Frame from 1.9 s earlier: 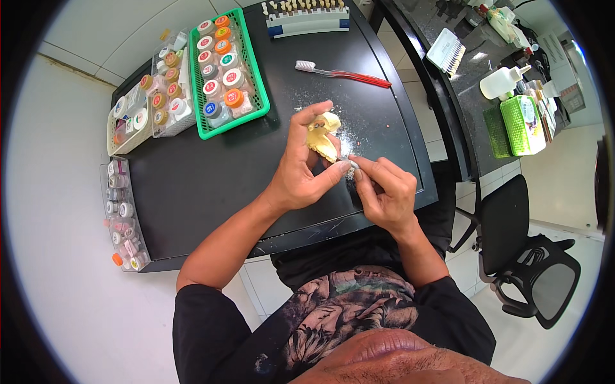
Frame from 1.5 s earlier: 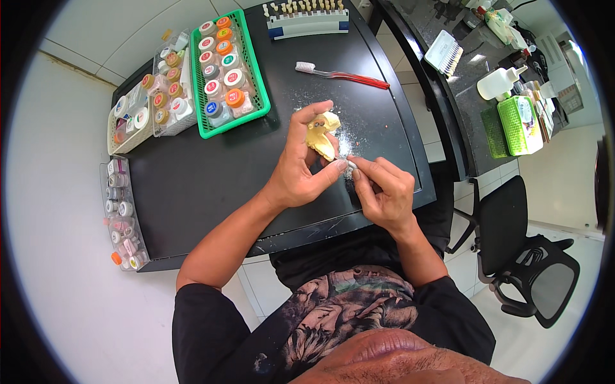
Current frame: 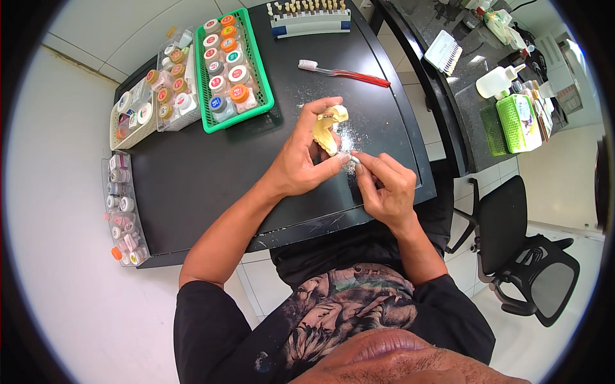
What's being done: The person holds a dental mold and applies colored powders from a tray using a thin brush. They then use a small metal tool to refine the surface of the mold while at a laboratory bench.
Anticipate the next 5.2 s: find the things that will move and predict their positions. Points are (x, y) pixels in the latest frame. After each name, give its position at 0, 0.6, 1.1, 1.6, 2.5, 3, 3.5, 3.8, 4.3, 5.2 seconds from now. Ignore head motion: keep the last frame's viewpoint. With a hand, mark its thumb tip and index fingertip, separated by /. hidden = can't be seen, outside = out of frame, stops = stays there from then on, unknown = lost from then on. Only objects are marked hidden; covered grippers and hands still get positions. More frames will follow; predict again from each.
yellow dental mold: (326, 130) (326, 131) (328, 136) (329, 137) (330, 141) (327, 139) (327, 140) stops
left hand: (344, 158)/(337, 99) (346, 162)/(339, 103) (348, 164)/(340, 107) (347, 167)/(340, 108) (347, 170)/(343, 112) (347, 170)/(339, 108) (347, 172)/(340, 109) (347, 172)/(340, 110) stops

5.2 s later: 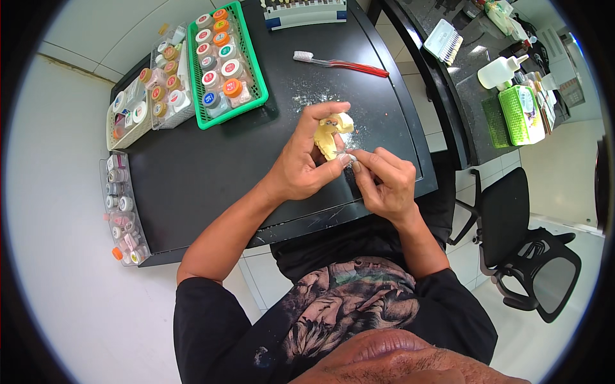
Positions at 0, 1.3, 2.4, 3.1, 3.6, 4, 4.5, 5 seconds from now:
left hand: (344, 162)/(341, 103) (344, 163)/(346, 106) (345, 164)/(351, 111) (340, 160)/(347, 111) (343, 160)/(351, 115) (343, 154)/(351, 118) (345, 161)/(344, 109) (343, 156)/(348, 118)

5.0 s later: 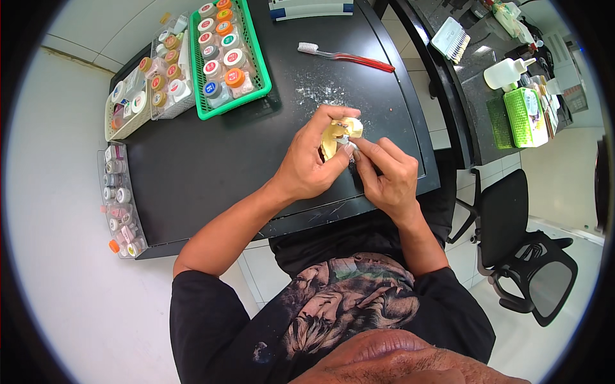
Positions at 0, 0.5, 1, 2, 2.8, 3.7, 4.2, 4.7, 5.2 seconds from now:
yellow dental mold: (335, 134) (337, 135) (330, 124) (337, 119) (329, 128) (327, 125) (329, 127) stops
small metal carving tool: (349, 144) (349, 145) (356, 140) (364, 121) (357, 135) (352, 133) (348, 129) stops
left hand: (346, 150)/(353, 112) (347, 151)/(356, 114) (351, 147)/(345, 101) (316, 109)/(346, 99) (347, 133)/(342, 91) (342, 130)/(335, 90) (346, 132)/(339, 95) stops
right hand: (358, 152)/(355, 139) (357, 154)/(353, 143) (363, 149)/(360, 135) (371, 132)/(370, 120) (362, 143)/(360, 131) (357, 141)/(356, 129) (359, 140)/(353, 124) stops

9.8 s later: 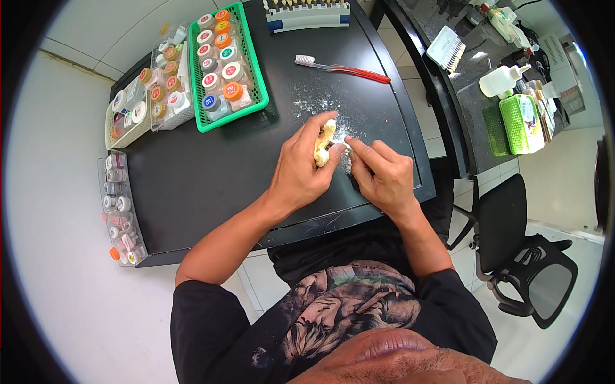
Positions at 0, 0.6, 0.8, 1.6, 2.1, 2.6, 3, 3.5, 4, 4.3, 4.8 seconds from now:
yellow dental mold: (324, 143) (323, 143) (323, 144) (321, 141) (323, 141) (325, 143) (324, 143) (324, 142) (323, 144) (318, 143) (310, 141)

